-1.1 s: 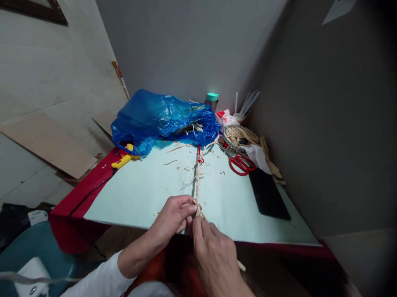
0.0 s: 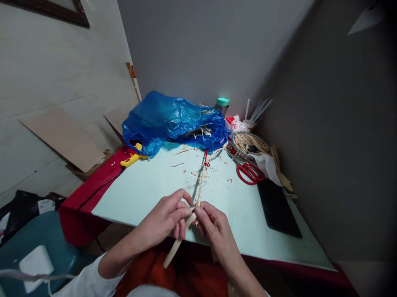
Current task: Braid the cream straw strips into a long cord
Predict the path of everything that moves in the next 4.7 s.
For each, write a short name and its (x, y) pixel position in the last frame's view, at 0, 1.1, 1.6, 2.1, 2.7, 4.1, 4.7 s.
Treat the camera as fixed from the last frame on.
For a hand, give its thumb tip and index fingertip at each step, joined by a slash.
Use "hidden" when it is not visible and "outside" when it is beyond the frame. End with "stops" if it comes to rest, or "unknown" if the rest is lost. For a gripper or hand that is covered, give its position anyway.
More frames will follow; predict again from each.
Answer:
braided cream straw cord: (198, 203) (201, 186) (199, 186) (198, 181) (189, 170) stops
left hand: (193, 208)/(193, 209) (213, 163)/(212, 164) (213, 167)/(211, 167) (212, 165)/(211, 165) (206, 132)/(210, 134) (208, 135)/(211, 133) (203, 129)/(205, 130)

